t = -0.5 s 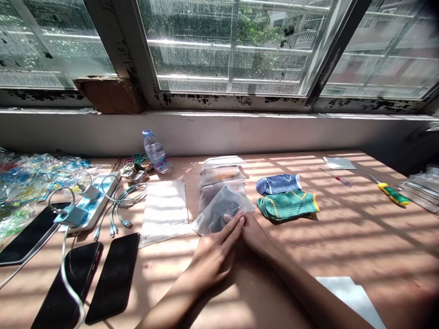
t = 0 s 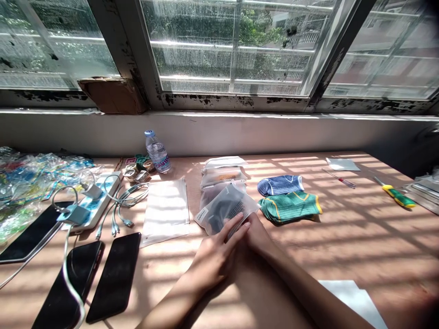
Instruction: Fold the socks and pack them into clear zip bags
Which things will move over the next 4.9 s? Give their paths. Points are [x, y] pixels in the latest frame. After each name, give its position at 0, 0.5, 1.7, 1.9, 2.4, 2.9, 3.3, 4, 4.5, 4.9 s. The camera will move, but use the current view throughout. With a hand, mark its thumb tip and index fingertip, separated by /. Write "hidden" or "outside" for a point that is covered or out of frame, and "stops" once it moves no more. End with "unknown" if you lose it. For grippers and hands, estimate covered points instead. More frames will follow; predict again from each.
dark navy socks: [224, 210] [223, 209] [230, 205] [232, 201] [231, 200] [232, 195] [224, 192] [228, 174] [227, 171] [228, 170]
frosted clear zip bag: [225, 209] [226, 211] [235, 202] [236, 201] [235, 200] [235, 196] [228, 193] [229, 175] [228, 172] [228, 171]
left hand: [230, 249]/[250, 224] [231, 251]/[254, 234] [226, 233]/[234, 227] [220, 226]/[227, 221] [219, 230]/[222, 228] [208, 217]/[211, 219] [205, 207]/[205, 202] [207, 213]/[209, 198] [199, 209]/[204, 203] [191, 207]/[191, 199]
right hand: [227, 219]/[227, 221] [225, 226]/[223, 223] [239, 205]/[242, 211] [240, 212]/[247, 229] [223, 221]/[225, 237] [245, 200]/[246, 208] [254, 194]/[257, 187] [252, 178]/[250, 170] [244, 184]/[244, 172] [240, 197]/[242, 180]

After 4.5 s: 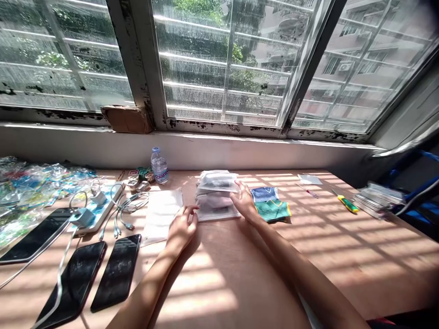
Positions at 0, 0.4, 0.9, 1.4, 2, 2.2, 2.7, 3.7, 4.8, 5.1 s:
frosted clear zip bag: [163, 214] [165, 211] [180, 198] [213, 244] [216, 267] [216, 267] [198, 232] [196, 229] [196, 237] [196, 238]
green socks with yellow trim: [273, 211] [273, 211] [273, 211] [273, 211] [273, 211] [273, 211] [273, 211] [273, 211] [261, 213] [255, 228]
left hand: [194, 215]/[198, 210] [186, 214]/[186, 208] [197, 217]/[202, 210] [208, 221]/[211, 211] [216, 224]/[217, 223] [215, 223]/[215, 229] [183, 203]/[183, 209] [221, 240]/[216, 252] [215, 230]/[217, 230] [216, 230]/[218, 229]
right hand: [232, 194]/[232, 184] [229, 205]/[230, 191] [228, 205]/[225, 196] [221, 227]/[214, 224] [217, 222]/[224, 231] [217, 223]/[224, 232] [219, 229]/[224, 236] [220, 224]/[221, 233] [252, 199]/[257, 204] unknown

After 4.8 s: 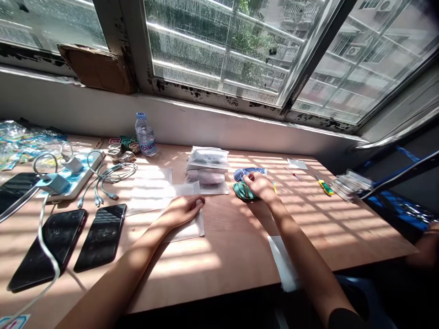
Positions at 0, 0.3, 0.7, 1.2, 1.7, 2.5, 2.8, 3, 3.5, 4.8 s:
frosted clear zip bag: [184, 210] [183, 211] [185, 210] [188, 208] [189, 201] stops
green socks with yellow trim: [248, 191] [242, 204] [232, 224] [225, 226] [222, 229] stops
left hand: [203, 204]/[205, 204] [203, 205]/[205, 204] [204, 204]/[205, 205] [205, 204]/[205, 205] [208, 205]/[207, 199] [208, 214]/[208, 210] [209, 213]/[211, 214] [205, 203]/[205, 205] [206, 203]/[204, 205] [212, 206]/[208, 213]

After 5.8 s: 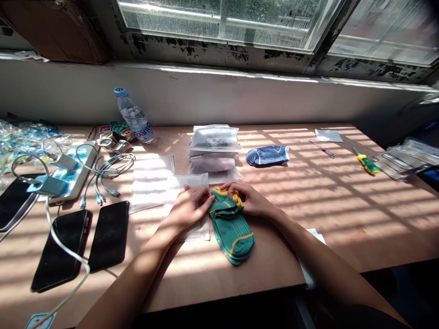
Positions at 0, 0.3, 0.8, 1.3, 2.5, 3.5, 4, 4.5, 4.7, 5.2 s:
frosted clear zip bag: [188, 201] [188, 201] [188, 201] [188, 201] [188, 201] [195, 196] [205, 191] [206, 183] [208, 182] [204, 179]
green socks with yellow trim: [231, 227] [232, 227] [232, 227] [233, 227] [234, 228] [236, 211] [238, 219] [234, 227] stops
left hand: [214, 197]/[208, 203] [215, 197]/[209, 200] [216, 194]/[217, 195] [215, 199]/[209, 202] [220, 202]/[220, 205] [212, 205]/[219, 195] [215, 207]/[223, 199] [205, 198]/[212, 198] [205, 199]/[214, 195] [208, 200]/[220, 186]
right hand: [228, 205]/[232, 201] [228, 206]/[234, 201] [230, 206]/[231, 201] [233, 206]/[234, 202] [229, 209]/[229, 202] [239, 190]/[235, 178] [240, 194]/[239, 184] [234, 203]/[222, 193] [234, 204]/[220, 193] [229, 195]/[231, 191]

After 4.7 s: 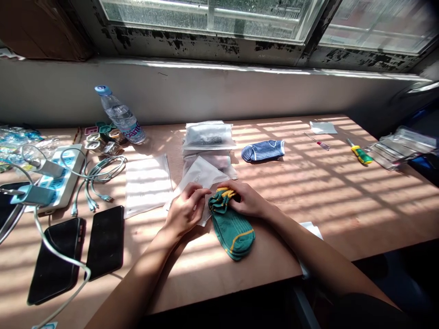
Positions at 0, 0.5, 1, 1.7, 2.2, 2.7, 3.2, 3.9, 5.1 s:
frosted clear zip bag: [202, 181] [200, 177] [201, 175] [206, 175] [205, 174] [207, 176] [206, 175] [209, 176] [207, 170]
green socks with yellow trim: [231, 224] [230, 222] [230, 223] [232, 213] [231, 217] [229, 211] [229, 210] [233, 205] [225, 189]
left hand: [201, 198]/[210, 193] [204, 199]/[216, 184] [204, 205]/[216, 177] [212, 201]/[223, 176] [211, 203]/[225, 178] [212, 207]/[229, 182] [212, 209]/[226, 182] [212, 209]/[229, 182] [213, 198]/[210, 190]
right hand: [230, 201]/[215, 191] [225, 192]/[227, 188] [227, 195]/[228, 190] [231, 179]/[237, 178] [225, 187]/[231, 182] [225, 183]/[223, 179] [227, 189]/[225, 183] [233, 175]/[244, 175] [226, 192]/[223, 169]

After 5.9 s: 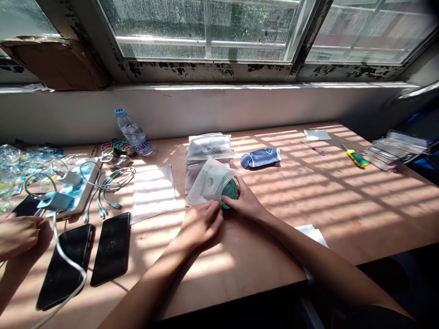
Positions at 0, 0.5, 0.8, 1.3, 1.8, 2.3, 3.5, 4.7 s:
frosted clear zip bag: [210, 183] [216, 184] [217, 186] [219, 188] [220, 189] [218, 180] [213, 180] [214, 183]
green socks with yellow trim: [221, 187] [221, 184] [219, 184] [219, 185] [219, 187] [218, 179] [213, 180] [214, 181]
left hand: [222, 212]/[219, 218] [226, 213]/[223, 221] [227, 215]/[225, 222] [231, 216]/[227, 223] [230, 221]/[226, 227] [224, 216]/[221, 212] [213, 200]/[214, 205] [212, 202]/[213, 209]
right hand: [221, 196]/[225, 177] [217, 197]/[227, 176] [216, 200]/[228, 175] [219, 193]/[225, 178] [228, 182]/[230, 182] [235, 180]/[233, 182] [224, 203]/[219, 198] [220, 207]/[221, 203]

